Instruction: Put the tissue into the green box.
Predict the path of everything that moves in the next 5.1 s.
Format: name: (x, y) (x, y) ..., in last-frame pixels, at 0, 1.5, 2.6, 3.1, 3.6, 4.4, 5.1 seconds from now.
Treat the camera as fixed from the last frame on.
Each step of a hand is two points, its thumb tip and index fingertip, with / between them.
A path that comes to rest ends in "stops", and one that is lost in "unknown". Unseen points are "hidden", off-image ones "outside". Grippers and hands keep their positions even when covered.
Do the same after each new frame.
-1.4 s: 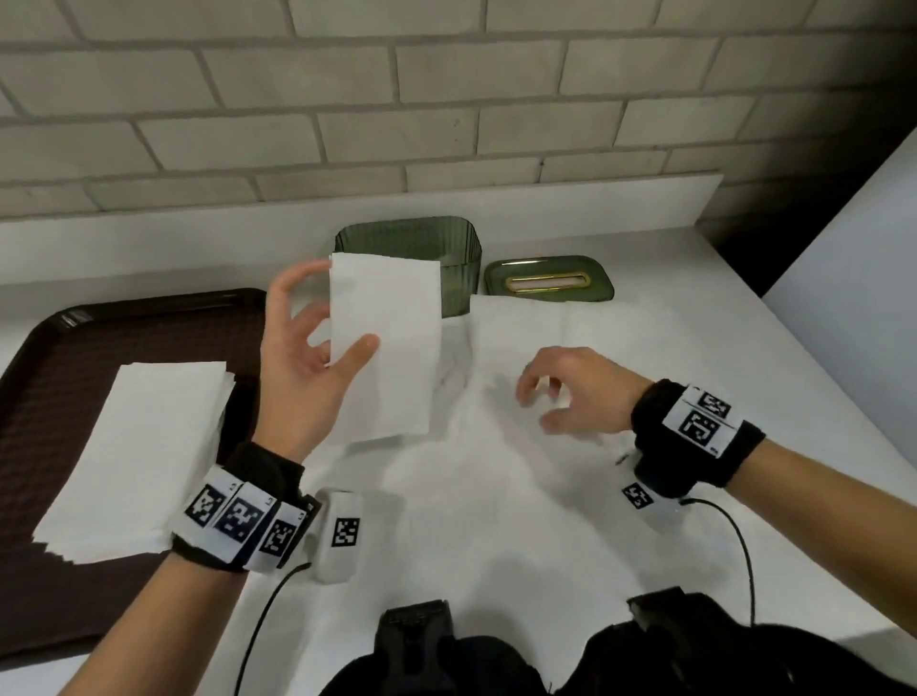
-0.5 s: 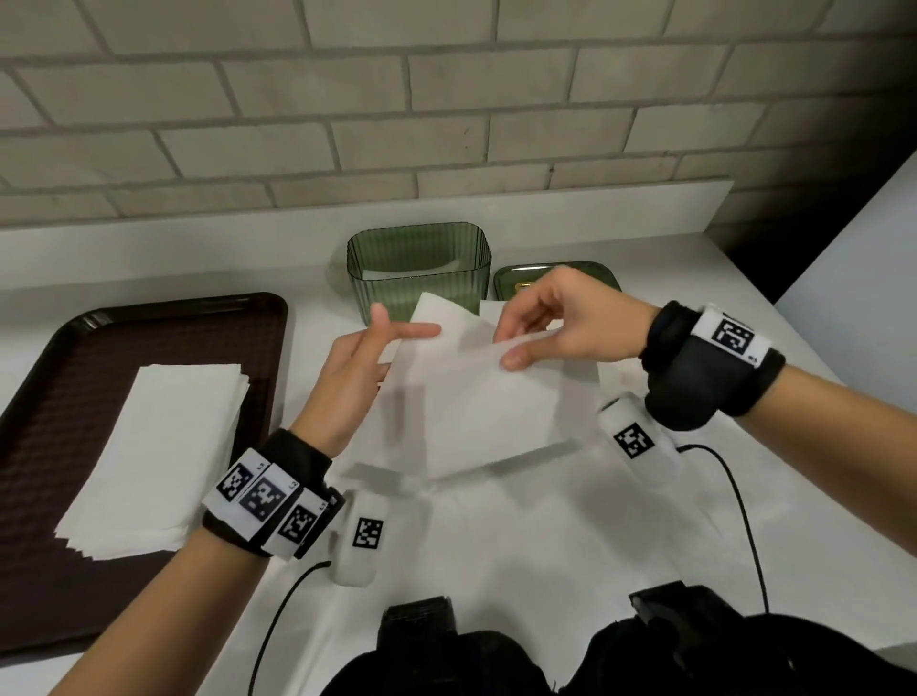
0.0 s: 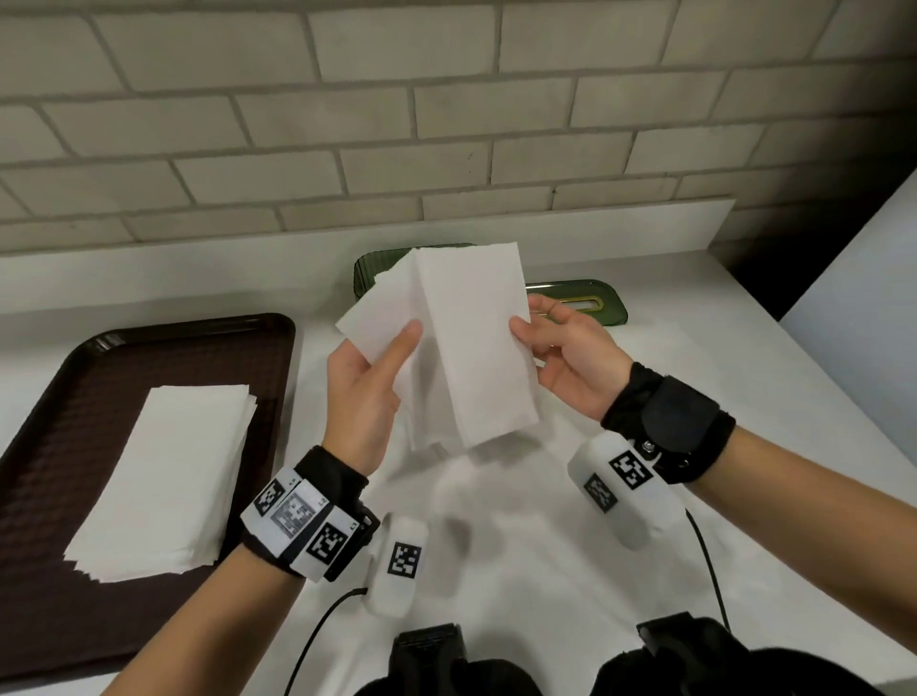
white tissue: (394, 327) (465, 367) (472, 384) (440, 295) (421, 280) (453, 281) hidden
white tissue: (477, 342) (470, 364) (472, 385) (441, 296) (421, 280) (453, 281) hidden
white tissue: hidden hidden hidden hidden hidden (516, 350) (480, 291)
left hand: (411, 323)/(411, 304) (451, 357)/(421, 313) (461, 361)/(451, 329) (399, 327)/(367, 286) (388, 285)/(385, 289) (436, 277)/(429, 288) (451, 277)/(438, 264)
right hand: (509, 324)/(512, 299) (482, 338)/(516, 261) (486, 311)/(488, 275) (486, 251)/(496, 237) (454, 269)/(467, 283) (522, 320)/(516, 313) (479, 295)/(476, 260)

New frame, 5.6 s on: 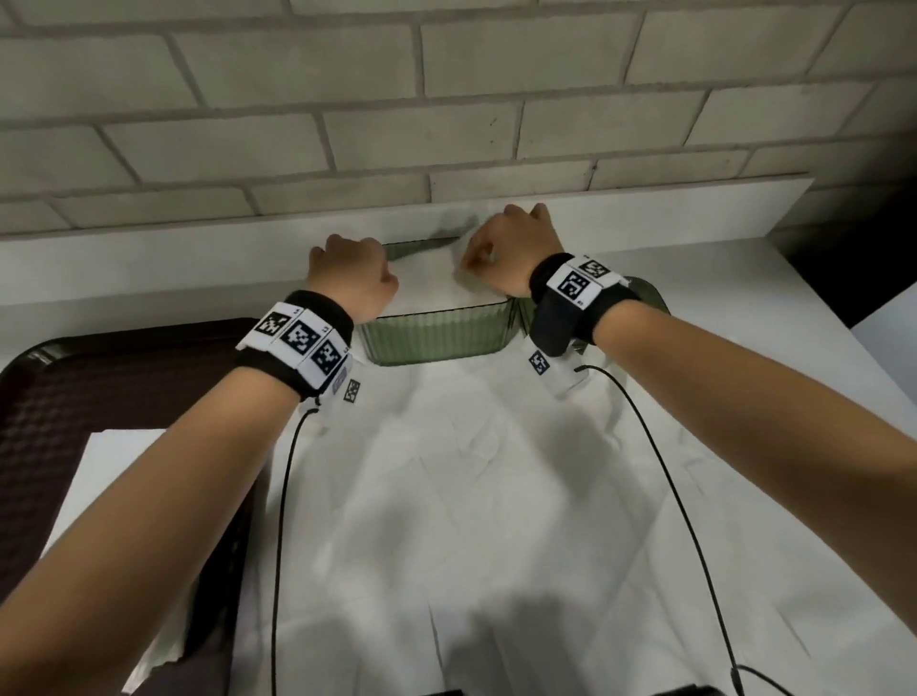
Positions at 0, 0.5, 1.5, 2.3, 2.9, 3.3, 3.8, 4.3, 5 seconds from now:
white tissue: hidden hidden (527, 415) (435, 286) hidden hidden hidden hidden hidden
white tissue: hidden hidden (387, 501) (357, 429) (383, 248) (425, 266) (430, 295) stops
left hand: (387, 272)/(374, 286) (391, 367)/(416, 353) (366, 472)/(344, 469) (337, 418)/(366, 350) (333, 261)/(320, 228) (398, 287)/(381, 304) (388, 316)/(367, 326) (426, 494)/(411, 428) (425, 431)/(411, 411)
right hand: (471, 258)/(470, 271) (494, 336)/(501, 347) (543, 357)/(536, 343) (455, 278)/(461, 238) (439, 217)/(434, 251) (476, 249)/(485, 219) (466, 269)/(484, 279) (543, 419)/(494, 359) (547, 361)/(546, 349)

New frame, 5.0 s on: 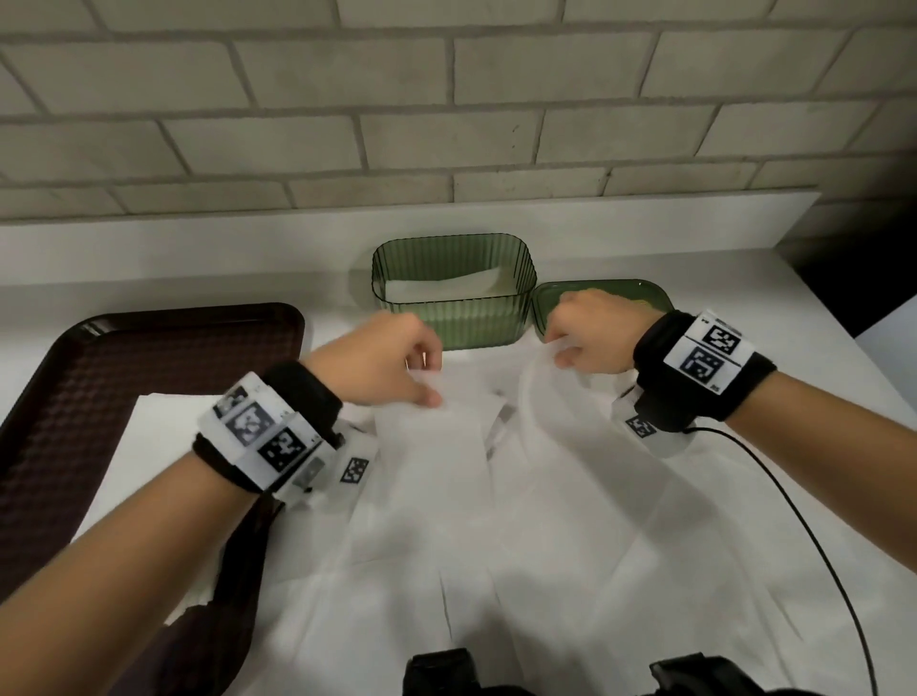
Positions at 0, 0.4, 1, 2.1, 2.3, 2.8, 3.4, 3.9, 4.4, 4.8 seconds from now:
bunch of white tissues: (437, 438) (454, 257) (400, 358) (418, 291) (418, 299) (447, 352) (458, 356) (449, 226) (454, 273) (457, 282)
white tissue: (566, 395) (595, 349) (463, 222) hidden hidden (447, 285) (447, 285) hidden hidden hidden
left hand: (442, 407)/(431, 386) (404, 216)/(394, 198) (359, 323)/(358, 312) (365, 263)/(344, 252) (362, 260)/(346, 272) (399, 370)/(385, 366) (405, 365)/(393, 369) (392, 238)/(374, 220) (414, 248)/(413, 257) (444, 271)/(429, 295)
right hand: (557, 350)/(557, 340) (597, 314)/(597, 302) (503, 227)/(515, 206) (464, 326)/(462, 318) (475, 311)/(467, 303) (490, 331)/(494, 315) (506, 355)/(514, 353) (495, 211)/(506, 196) (481, 235)/(506, 246) (461, 255)/(504, 292)

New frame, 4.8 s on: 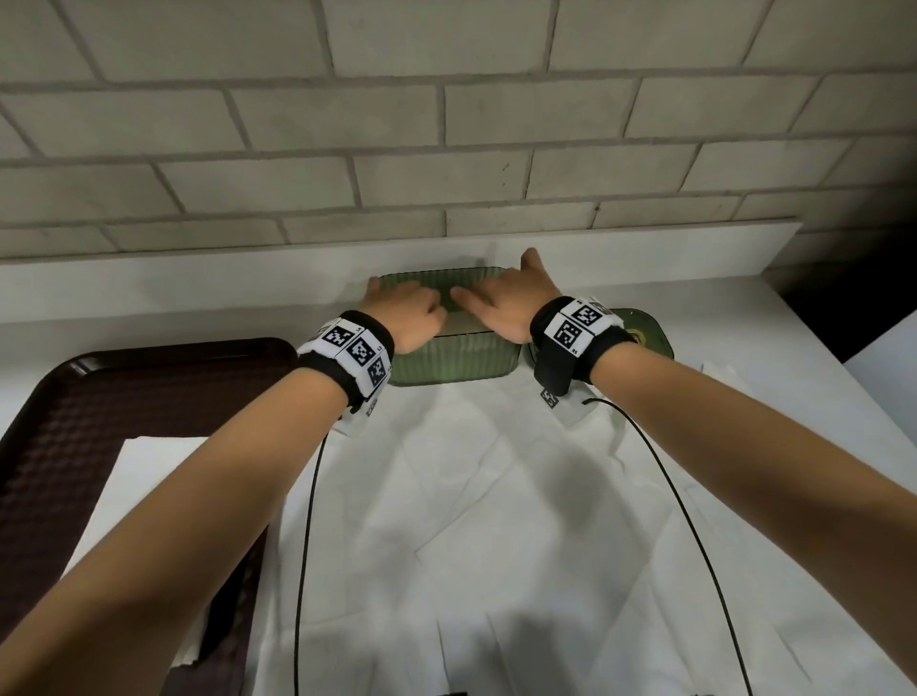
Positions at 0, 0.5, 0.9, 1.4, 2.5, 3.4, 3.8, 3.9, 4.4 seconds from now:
bunch of white tissues: (451, 320) (447, 340) (447, 340) (447, 340) (447, 340) hidden hidden hidden hidden
white tissue: hidden hidden (514, 523) (499, 462) (462, 403) (444, 308) (457, 315) (456, 316) (444, 318)
left hand: (438, 306)/(423, 330) (444, 361)/(439, 369) (496, 542)/(481, 492) (483, 458)/(474, 451) (432, 417)/(440, 363) (408, 307)/(398, 265) (419, 308)/(411, 331) (421, 315)/(407, 344) (348, 445)/(348, 419)
right hand: (454, 290)/(498, 325) (494, 355)/(505, 363) (552, 502)/(543, 462) (536, 430)/(536, 405) (506, 373)/(493, 355) (480, 295)/(487, 272) (493, 286)/(498, 289) (495, 287)/(499, 295) (483, 452)/(467, 438)

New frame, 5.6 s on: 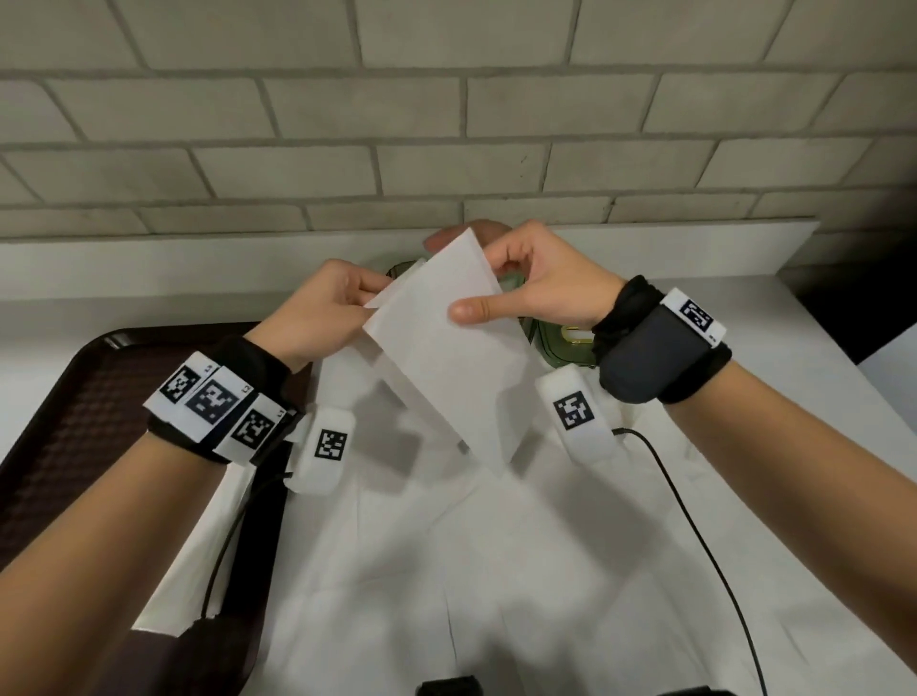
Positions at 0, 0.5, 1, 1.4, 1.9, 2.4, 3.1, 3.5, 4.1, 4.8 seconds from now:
bunch of white tissues: (451, 349) (448, 345) (454, 345) (440, 271) (466, 306) stops
white tissue: hidden hidden hidden hidden hidden hidden outside outside (718, 601) (671, 551)
left hand: (411, 327)/(427, 317) (407, 290)/(418, 319) (432, 306)/(436, 314) (377, 261)/(349, 230) (440, 287)/(407, 313) (420, 469)/(411, 414) (430, 603)/(434, 491) (522, 556)/(509, 489) (636, 529)/(571, 401) (559, 463)/(550, 425)
right hand: (454, 311)/(447, 291) (437, 315)/(442, 303) (426, 315)/(443, 306) (493, 265)/(525, 226) (468, 302)/(521, 328) (551, 413)/(547, 367) (588, 568)/(565, 477) (618, 512)/(626, 440) (639, 429)/(627, 409) (701, 441)/(676, 381)

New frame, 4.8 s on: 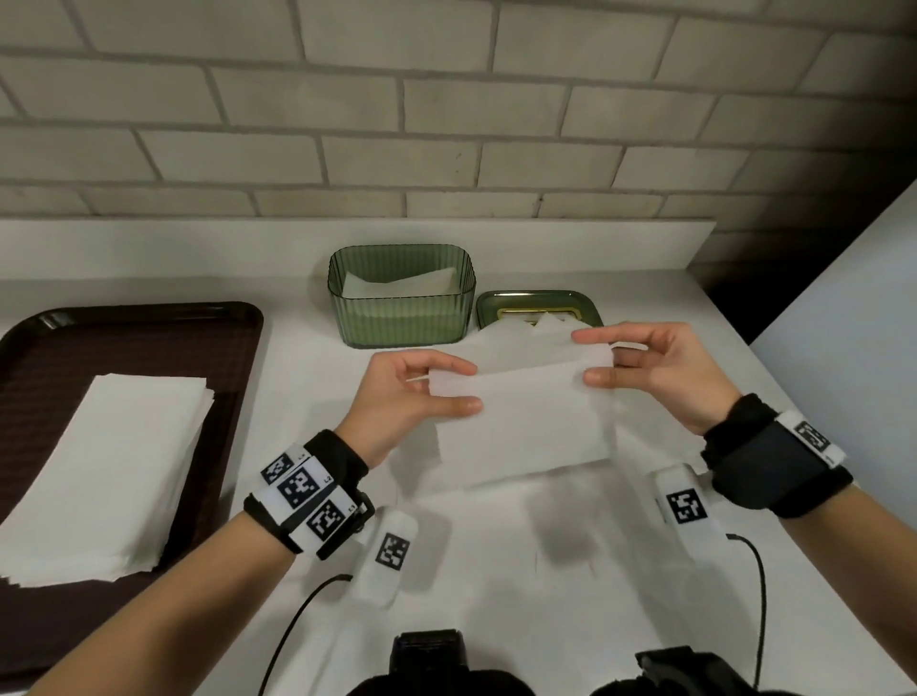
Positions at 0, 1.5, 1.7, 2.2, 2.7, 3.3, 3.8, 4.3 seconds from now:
white tissue: (519, 413) (391, 265) (395, 267) (388, 266) stops
white tissue: hidden hidden hidden hidden (490, 421) (473, 320) (439, 387) (430, 384)
white tissue: hidden hidden hidden hidden (432, 441) (421, 417) (366, 395) (425, 384)
left hand: (477, 407)/(471, 377) (368, 272)/(351, 274) (393, 277)/(363, 300) (396, 332)/(403, 316) (432, 431)/(416, 390) (424, 386)/(423, 377) (419, 354)/(430, 367) (435, 324)/(406, 370)
right hand: (587, 377)/(575, 336) (430, 257)/(454, 277) (408, 263)/(448, 299) (433, 332)/(442, 333) (487, 423)/(482, 404) (490, 302)/(492, 298) (439, 370)/(444, 358) (422, 361)/(437, 342)

